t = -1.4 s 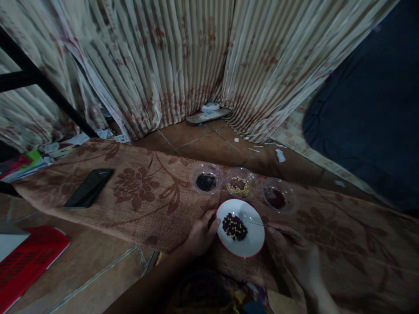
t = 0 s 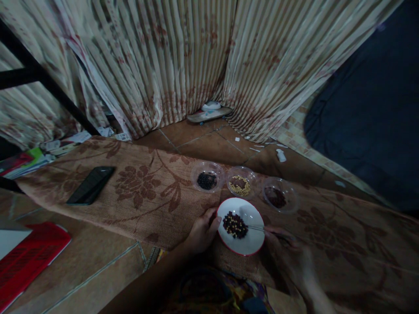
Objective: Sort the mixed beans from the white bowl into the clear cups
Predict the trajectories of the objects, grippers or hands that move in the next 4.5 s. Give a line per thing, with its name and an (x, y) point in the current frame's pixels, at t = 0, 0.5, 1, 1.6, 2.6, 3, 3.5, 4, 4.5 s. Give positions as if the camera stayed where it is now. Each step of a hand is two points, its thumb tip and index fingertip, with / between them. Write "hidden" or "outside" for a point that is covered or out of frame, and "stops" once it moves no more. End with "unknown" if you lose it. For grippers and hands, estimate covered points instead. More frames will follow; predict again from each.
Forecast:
metal tweezers: (266, 231) (277, 228) (311, 209) (263, 228) (261, 228) (261, 228) (267, 225) (288, 199) (265, 228)
right hand: (267, 234)/(265, 232) (280, 230)/(277, 228) (307, 209)/(308, 209) (262, 231)/(261, 229) (261, 231)/(259, 229) (261, 231)/(259, 229) (267, 226)/(265, 224) (281, 197)/(279, 196) (264, 229)/(262, 226)

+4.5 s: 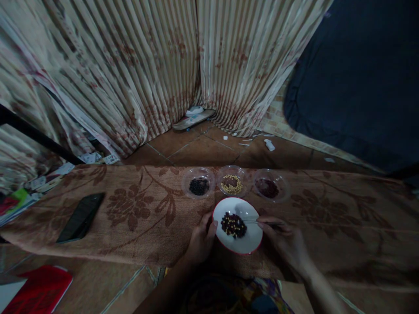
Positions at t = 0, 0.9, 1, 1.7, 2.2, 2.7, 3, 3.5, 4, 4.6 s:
metal tweezers: (262, 223) (259, 222) (259, 222) (259, 222) (265, 211) (273, 199) (267, 223) (262, 225) (260, 224) (265, 217)
right hand: (260, 224)/(258, 222) (258, 224)/(256, 222) (258, 224)/(257, 221) (258, 223)/(256, 222) (262, 211)/(261, 209) (268, 200)/(268, 198) (267, 223)/(267, 222) (261, 226)/(259, 223) (259, 225)/(258, 222) (263, 217)/(262, 216)

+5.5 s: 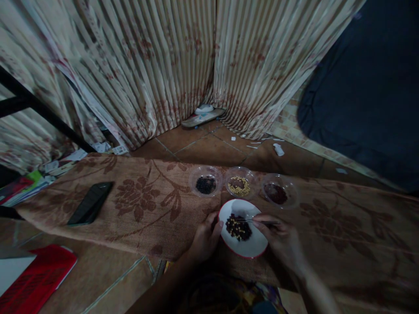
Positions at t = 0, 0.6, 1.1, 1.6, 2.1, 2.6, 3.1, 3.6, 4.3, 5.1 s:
metal tweezers: (257, 221) (251, 221) (252, 222) (253, 222) (252, 221) (252, 222) (252, 222) (270, 201) (254, 223) (250, 222)
right hand: (256, 225)/(254, 221) (251, 224)/(248, 221) (252, 224)/(250, 222) (252, 225)/(251, 222) (251, 224)/(250, 222) (252, 224)/(250, 222) (252, 225)/(251, 223) (265, 203)/(265, 201) (252, 226)/(251, 223) (248, 224)/(247, 222)

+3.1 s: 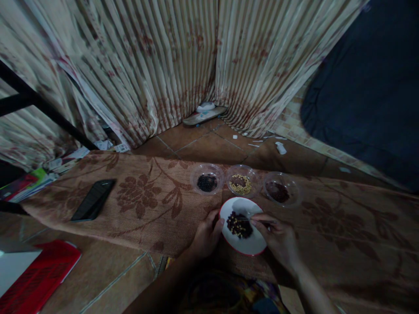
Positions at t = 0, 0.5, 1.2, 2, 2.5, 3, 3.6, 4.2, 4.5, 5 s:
metal tweezers: (253, 220) (272, 198) (255, 221) (251, 220) (274, 194) (272, 216) (261, 225) (261, 224) (261, 224) (274, 192)
right hand: (253, 223)/(252, 220) (267, 200)/(267, 199) (253, 224)/(252, 221) (249, 221)/(248, 220) (270, 195)/(270, 193) (270, 217)/(270, 215) (261, 227)/(259, 225) (258, 227)/(258, 223) (260, 226)/(259, 224) (269, 193)/(269, 192)

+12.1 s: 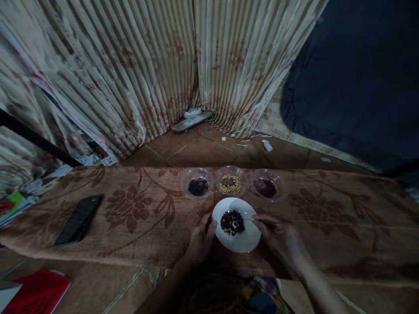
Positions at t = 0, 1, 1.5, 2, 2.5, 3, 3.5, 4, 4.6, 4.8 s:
metal tweezers: (258, 220) (262, 222) (263, 223) (278, 212) (295, 200) (263, 219) stops
right hand: (256, 223)/(251, 220) (261, 224)/(258, 224) (262, 225)/(259, 224) unknown

